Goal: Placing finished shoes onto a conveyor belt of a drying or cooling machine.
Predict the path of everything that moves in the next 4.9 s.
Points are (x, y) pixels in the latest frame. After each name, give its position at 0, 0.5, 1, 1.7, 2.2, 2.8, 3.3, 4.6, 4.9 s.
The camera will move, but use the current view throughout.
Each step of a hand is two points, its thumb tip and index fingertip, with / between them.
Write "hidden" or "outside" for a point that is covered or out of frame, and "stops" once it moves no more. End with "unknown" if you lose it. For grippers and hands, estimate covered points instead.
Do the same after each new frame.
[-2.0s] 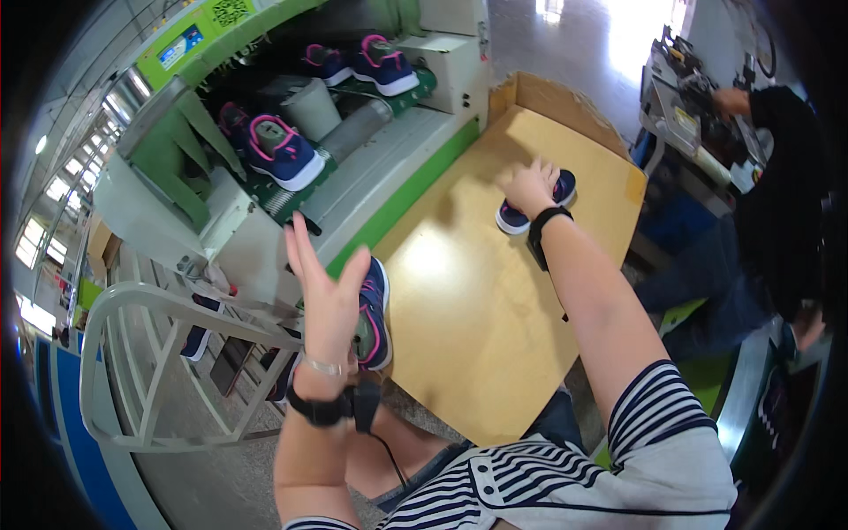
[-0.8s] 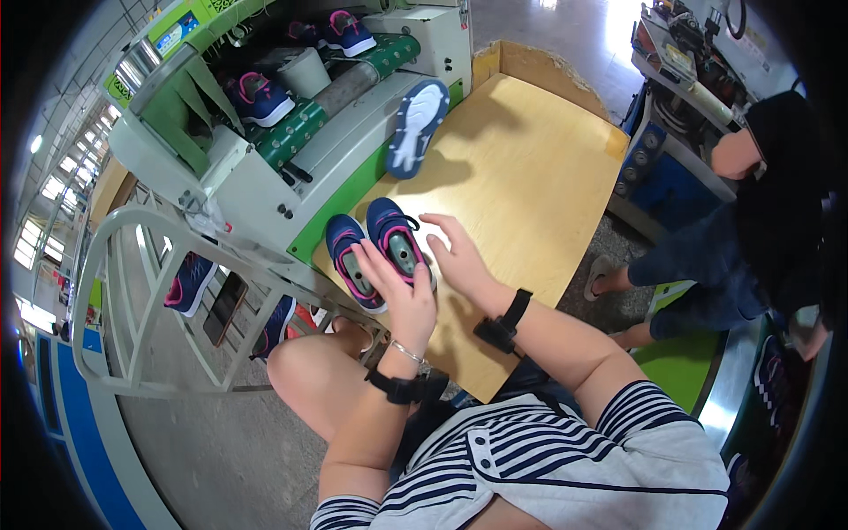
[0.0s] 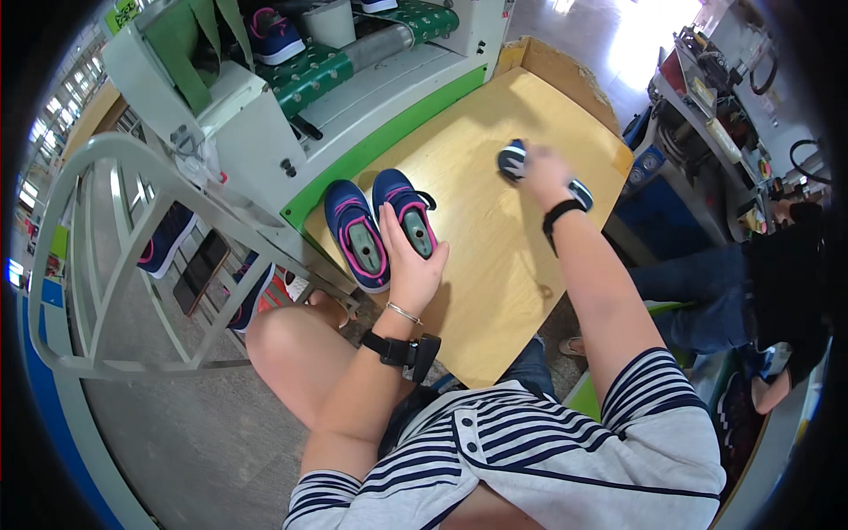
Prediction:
navy and pink sneaker: (355, 235) (355, 235) (355, 235) (355, 235) (355, 235) (355, 217) (357, 213) (307, 46) (303, 52)
navy and pink sneaker: (403, 212) (406, 211) (403, 212) (298, 36) (278, 35) stops
navy and pink sneaker: (537, 172) (513, 184) (461, 244) outside outside stops
navy and pink sneaker: hidden hidden hidden (673, 169) (673, 169) (414, 161) (476, 182) (419, 7) (416, 7)
left hand: (440, 243)/(385, 204) (436, 240)/(389, 202) (433, 243)/(380, 207) (333, 26)/(265, 22) (366, 231)/(313, 210) (381, 244)/(334, 217) (391, 242)/(337, 211) (343, 39)/(276, 26) (341, 45)/(266, 34)
right hand: (512, 182)/(523, 140) (522, 206)/(524, 163) (496, 290)/(497, 243) (452, 8)/outside (411, 276)/(393, 249) (382, 167)/(390, 155) (477, 219)/(496, 174) (435, 8)/outside (436, 19)/outside

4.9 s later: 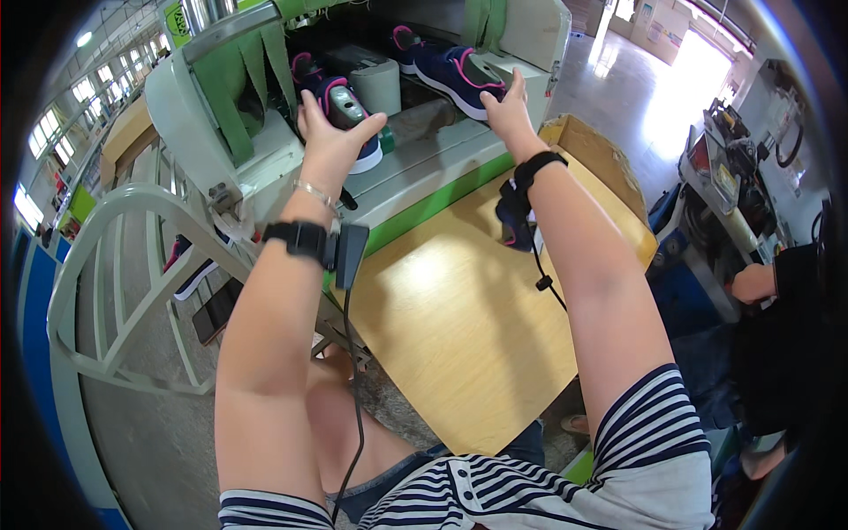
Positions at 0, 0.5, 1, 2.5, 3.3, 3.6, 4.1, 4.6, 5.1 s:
navy and pink sneaker: (514, 216) (503, 293) (496, 307) (488, 347) stops
left hand: (382, 120)/(312, 93) (390, 296)/(384, 277) (407, 277)/(405, 266) (414, 283)/(405, 260) (436, 297)/(438, 283) (435, 297)/(436, 280) (439, 302)/(438, 284) stops
right hand: (479, 96)/(511, 71) (476, 276)/(482, 241) (496, 285)/(519, 244) (372, 403)/(387, 381) (322, 481)/(349, 471) outside outside outside outside

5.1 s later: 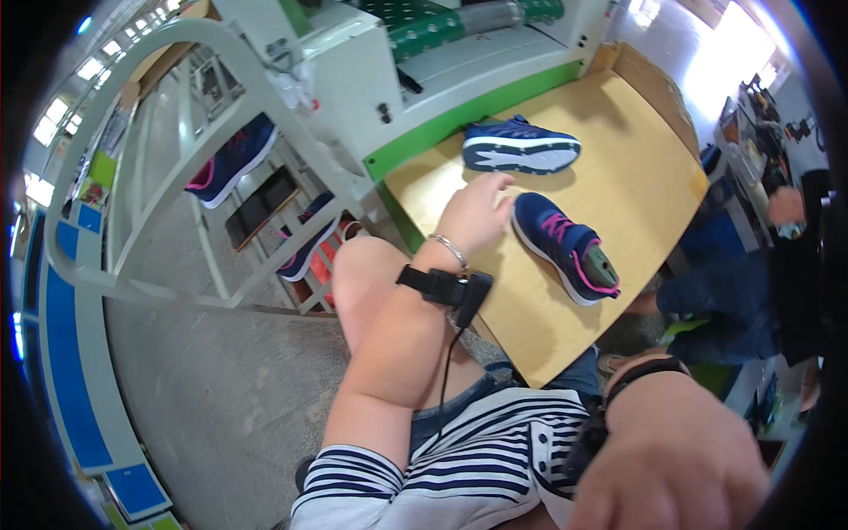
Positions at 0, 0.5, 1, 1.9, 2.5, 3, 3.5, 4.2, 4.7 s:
navy and pink sneaker: (564, 248) (558, 244) (561, 244) (578, 251) (573, 244) outside outside stops
navy and pink sneaker: (521, 147) (521, 147) (518, 156) (569, 185) outside outside stops
navy and pink sneaker: hidden (568, 131) (568, 131) (568, 131) (568, 131) (568, 131) (568, 131) (568, 131) (520, 135)
navy and pink sneaker: hidden hidden hidden hidden hidden hidden (634, 150) (576, 201) (523, 261)
left hand: (510, 201)/(510, 184) (476, 164)/(456, 145) (479, 141)/(464, 135) (560, 219)/(538, 159) (448, 1)/outside (483, 158)/(443, 142) (453, 136)/(422, 115) (489, 151)/(454, 129) (486, 182)/(469, 153)
right hand: outside (569, 261)/(584, 223) (574, 279)/(600, 235) (569, 291)/(597, 250) (572, 287)/(596, 249) outside (499, 253)/(489, 235) (575, 230)/(598, 195) (557, 96)/(577, 103)

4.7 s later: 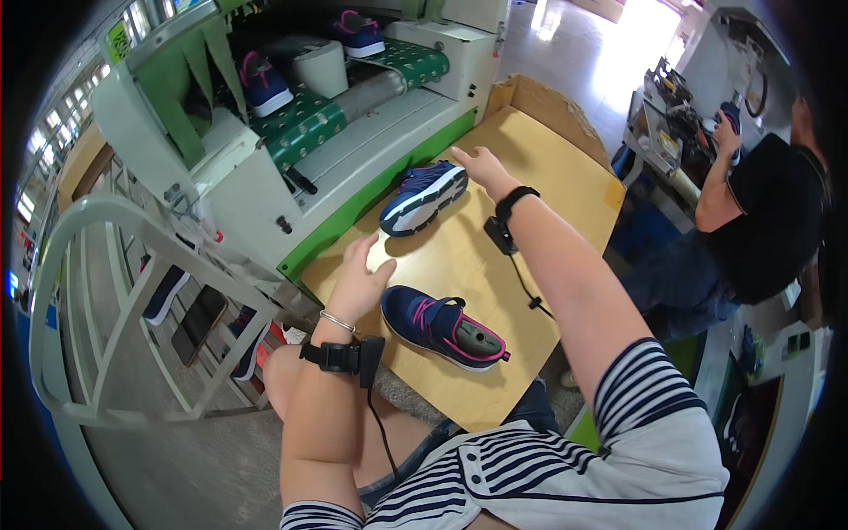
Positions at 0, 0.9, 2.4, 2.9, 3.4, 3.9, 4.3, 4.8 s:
navy and pink sneaker: (424, 199) (479, 271) (178, 13) stops
navy and pink sneaker: (444, 327) (454, 318) (177, 102) stops
navy and pink sneaker: hidden hidden (420, 210) (448, 277) (423, 329) (420, 326) (421, 325) (420, 337)
left hand: (393, 263)/(374, 235) (415, 277)/(417, 280) (336, 207)/(347, 200) (354, 219)/(360, 212) (418, 261)/(413, 248) (414, 271)/(408, 257) (410, 272)/(403, 257) unknown
right hand: (453, 153)/(476, 152) (489, 291)/(499, 254) (316, 93)/(319, 83) (469, 304)/(472, 272) (437, 328)/(444, 280) (434, 327)/(440, 286) stops

